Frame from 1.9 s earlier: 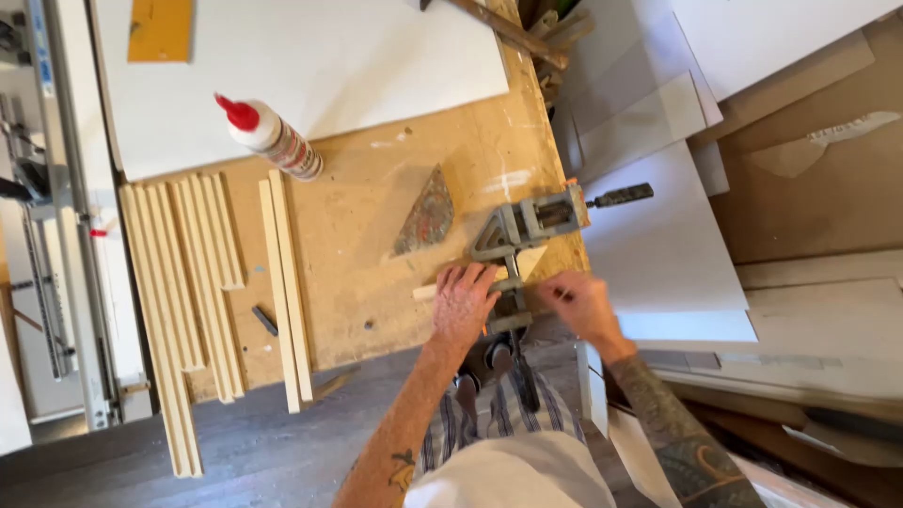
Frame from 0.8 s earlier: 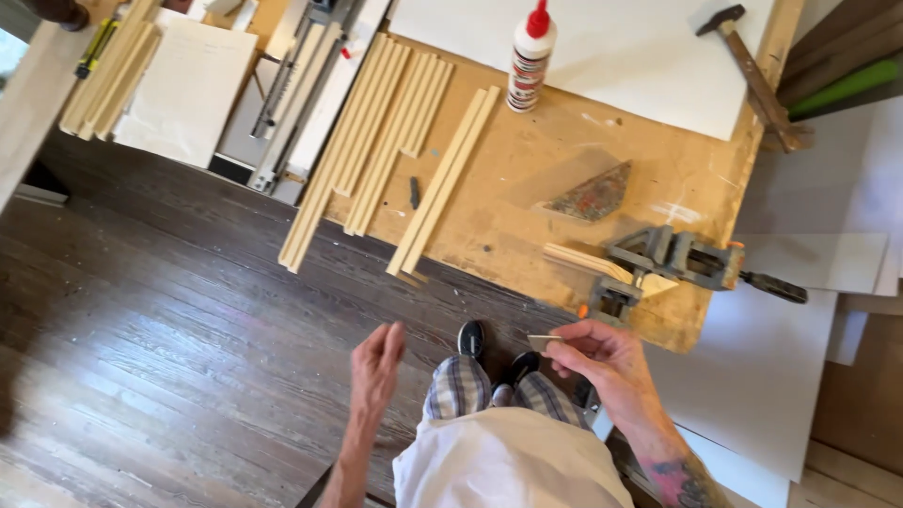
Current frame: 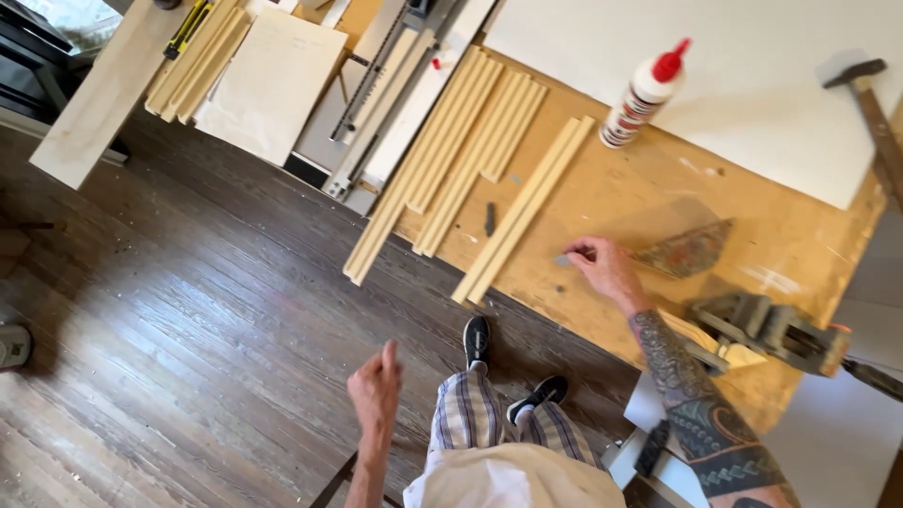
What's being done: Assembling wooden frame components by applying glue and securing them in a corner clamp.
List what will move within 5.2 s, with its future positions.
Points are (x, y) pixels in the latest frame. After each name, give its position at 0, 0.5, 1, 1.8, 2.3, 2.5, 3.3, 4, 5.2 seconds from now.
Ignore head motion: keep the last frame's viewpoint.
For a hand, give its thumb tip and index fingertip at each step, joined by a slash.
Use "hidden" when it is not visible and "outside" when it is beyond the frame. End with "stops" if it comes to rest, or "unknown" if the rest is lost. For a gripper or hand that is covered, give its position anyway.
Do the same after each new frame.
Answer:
small gray metal blade: (562, 260) hidden hidden hidden (581, 252) stops
short wooden frame strip: (518, 133) (517, 126) (526, 142) (544, 252) (615, 323) (677, 349) (761, 373) (827, 376) outside
long wooden frame strip: (474, 169) (474, 169) (474, 169) (474, 169) (433, 173) (376, 103) (652, 379) (681, 390) (718, 495)
left hand: (389, 348)/(400, 376) (512, 181)/(501, 169) (513, 202)/(504, 187) (412, 256)/(413, 261) (376, 233)/(375, 229) (221, 156)/(221, 153) (819, 307)/(818, 274) (856, 406)/(892, 333) outside
right hand: (566, 255)/(565, 255) (555, 268)/(555, 248) (552, 202)/(559, 200) (552, 246)/(552, 231) (618, 311)/(611, 291) (666, 343)/(660, 319) (701, 358)/(716, 329) (719, 390)/(739, 368) (896, 458)/outside

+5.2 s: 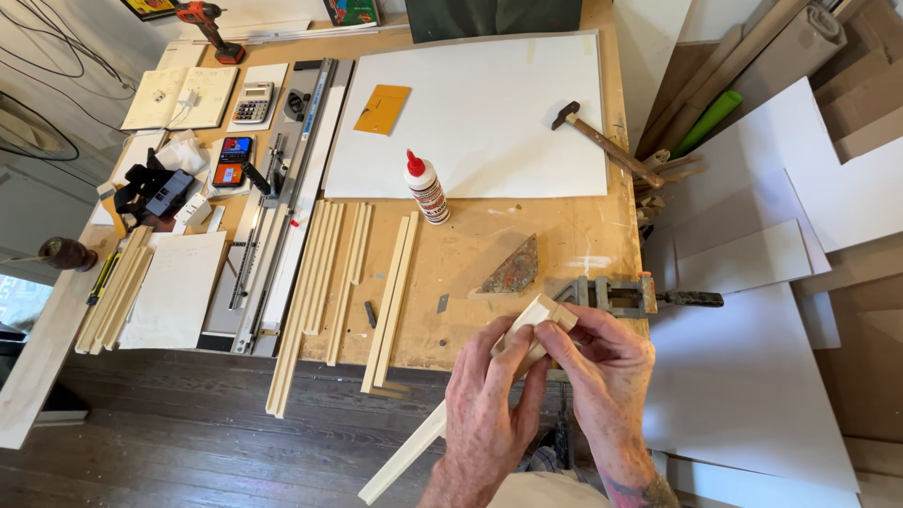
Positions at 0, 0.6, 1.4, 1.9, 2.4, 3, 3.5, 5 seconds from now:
short wooden frame strip: (550, 325) (561, 347) (564, 345) (445, 349) (369, 431) (343, 357) (345, 373) (337, 375)
long wooden frame strip: (451, 406) (463, 417) (466, 418) (372, 417) (339, 421) (272, 397) (286, 402) (281, 396)
white glue bottle with red nozzle: (426, 190) (426, 190) (426, 190) (426, 190) (439, 193) (459, 202) (509, 224) (381, 197)
left hand: (544, 360)/(529, 329) (555, 379)/(535, 355) (553, 378)/(538, 354) (448, 368)/(432, 345) (343, 426)/(355, 415) (370, 351)/(357, 325) (372, 359)/(358, 333) (368, 367)/(359, 348)
right hand: (543, 328)/(551, 310) (547, 356)/(556, 333) (548, 356)/(559, 335) (495, 273)/(454, 294) (455, 184)/(433, 189) (478, 263)/(488, 247) (526, 244)/(518, 194) (384, 189)/(410, 178)

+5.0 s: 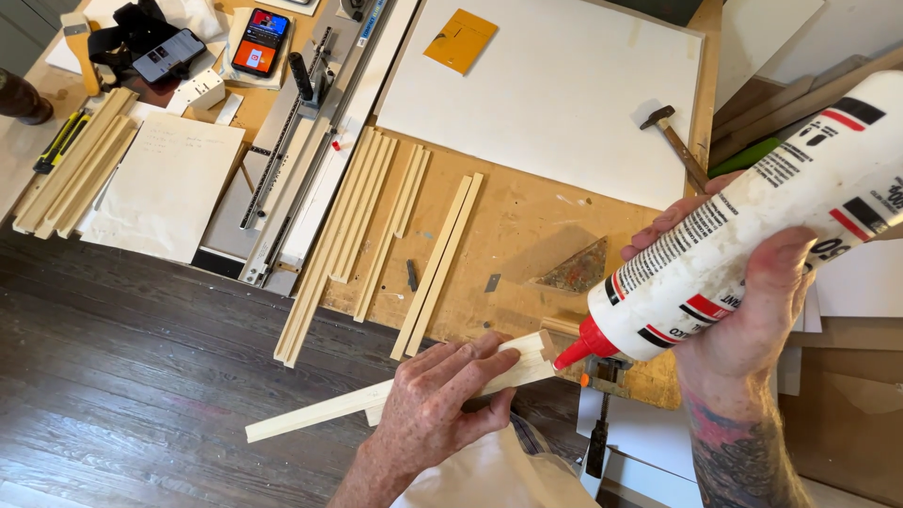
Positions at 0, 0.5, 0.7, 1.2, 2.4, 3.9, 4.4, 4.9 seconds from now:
short wooden frame strip: (473, 384) (463, 385) (452, 378) (369, 370) (539, 423) (621, 490) (601, 505) (597, 497)
long wooden frame strip: (392, 391) (384, 389) (374, 384) (297, 394) (467, 412) (549, 470) (524, 486) (517, 489)
white glue bottle with red nozzle: (741, 233) (697, 214) (673, 153) (530, 175) (521, 179) stops
left hand: (511, 383)/(510, 360) (502, 384)/(502, 360) (484, 374)/(483, 349) (392, 368)/(386, 333) (563, 433)/(568, 400) (656, 504)/(663, 466) (654, 505)/(673, 478) (646, 494)/(660, 471)
right hand: (793, 237)/(709, 199) (749, 217)/(681, 176) (676, 158)/(661, 122) (527, 178)/(527, 177) (649, 395)/(612, 378) outside outside/(716, 457) outside/(698, 473)

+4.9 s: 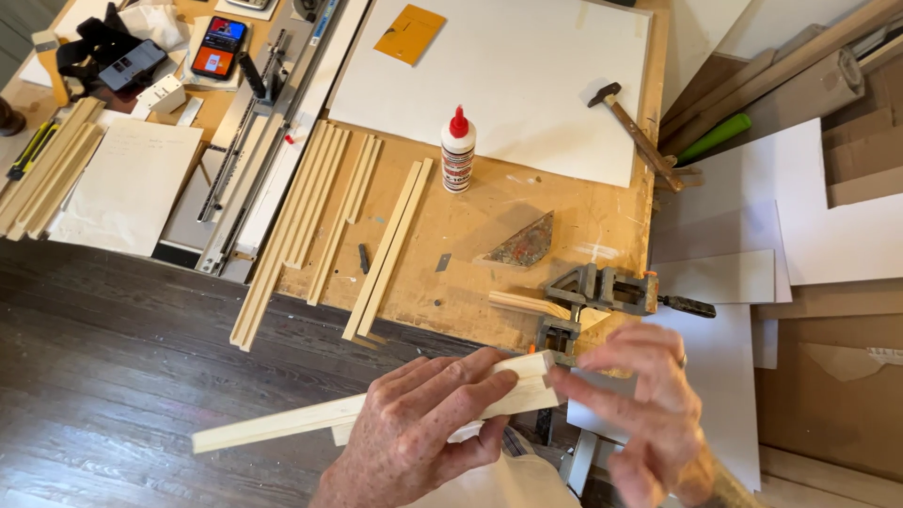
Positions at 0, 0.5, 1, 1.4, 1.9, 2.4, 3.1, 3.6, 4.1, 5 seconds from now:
short wooden frame strip: (451, 412) (454, 412) (456, 412) (463, 419) (467, 422) (487, 426) (527, 425) (592, 423) (586, 352) (535, 304)
long wooden frame strip: (372, 405) (374, 405) (379, 402) (389, 405) (394, 405) (430, 409) (452, 409) (555, 335) (584, 297) (601, 214)
left hand: (503, 410)/(509, 384) (500, 407)/(509, 381) (508, 412)/(511, 382) (513, 432)/(512, 385) (511, 434)/(511, 388) (512, 445)/(513, 397) (578, 440)/(590, 408) (661, 493)/(660, 498) (601, 376)/(615, 373) (534, 303)/(536, 304)
right hand: (621, 466)/(557, 390) (621, 503)/(546, 395) (655, 484)/(564, 393) (686, 475)/(573, 368) (643, 473)/(578, 434) (570, 439)/(553, 395) (719, 415)/(654, 373) (584, 412)/(568, 316) (592, 305)/(583, 261) (596, 227)/(615, 198)

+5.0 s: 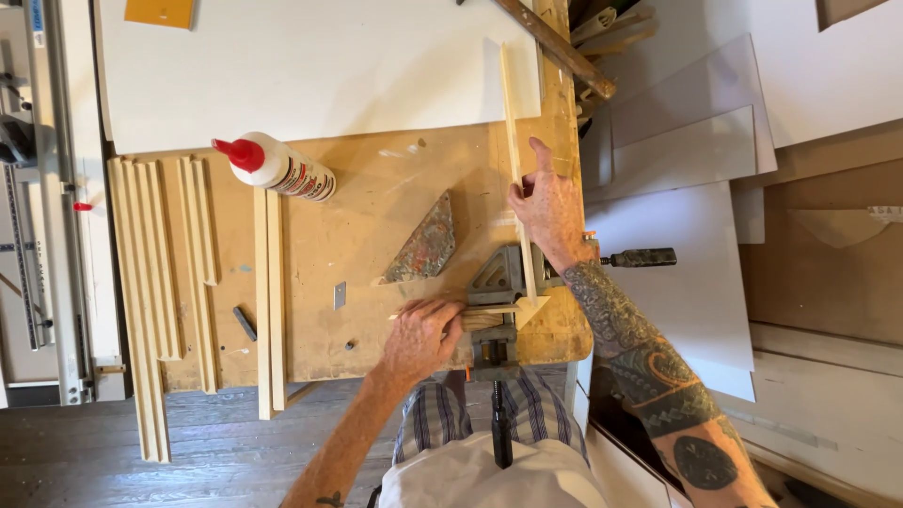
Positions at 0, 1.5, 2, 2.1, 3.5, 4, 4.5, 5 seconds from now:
paint-stained triangular block: (426, 244) (499, 270) stops
metal corner clamp with black handles: (511, 289) (511, 289) (511, 289) (511, 289) (511, 289) (531, 296) stops
left hand: (461, 319)/(465, 316) (478, 272)/(486, 246) (487, 278)/(493, 251) (487, 277)/(491, 249) (457, 330)/(474, 326) (490, 329)/(498, 321) (497, 330)/(497, 323) (496, 332)/(499, 324)
right hand: (515, 191)/(530, 143) (523, 211)/(546, 178) (525, 209)/(544, 179) (526, 209)/(544, 180) (541, 404)/(546, 383) (484, 450)/(508, 430) (490, 443)/(503, 427) (496, 446)/(498, 436)

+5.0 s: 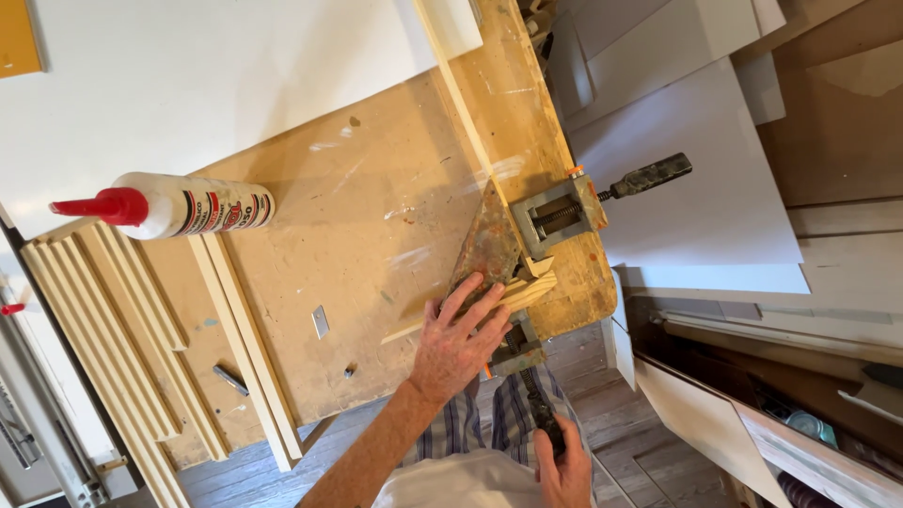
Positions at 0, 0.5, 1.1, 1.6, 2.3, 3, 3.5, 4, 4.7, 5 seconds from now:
short wooden frame strip: (466, 310) (477, 313) (478, 310) (457, 315) (470, 307) (472, 308) (474, 308) (474, 308) (538, 279) (540, 278)
paint-stained triangular block: (487, 246) (503, 253) (506, 250) (504, 235) (509, 223) (506, 228) stops
metal corner clamp with black handles: (531, 262) (545, 267) (551, 262) (546, 254) (546, 254) (546, 247) (549, 247) (547, 247) (550, 248) (548, 254)
left hand: (502, 318)/(503, 309) (516, 329)/(513, 320) (520, 324)/(515, 316) (543, 321)/(542, 281) (553, 301)/(548, 266) (553, 302)/(548, 268) (553, 300)/(546, 267) (552, 303)/(546, 270) (546, 311)/(543, 274) (542, 313)/(542, 271)
right hand: (540, 433)/(539, 419) (542, 434)/(540, 423) (513, 411)/(539, 432) (537, 199)/(550, 177) (521, 162)/(520, 126) (671, 185)/(656, 173) (650, 188)/(656, 183) (641, 200)/(654, 187) (668, 265)/(674, 241) (560, 392)/(539, 426)

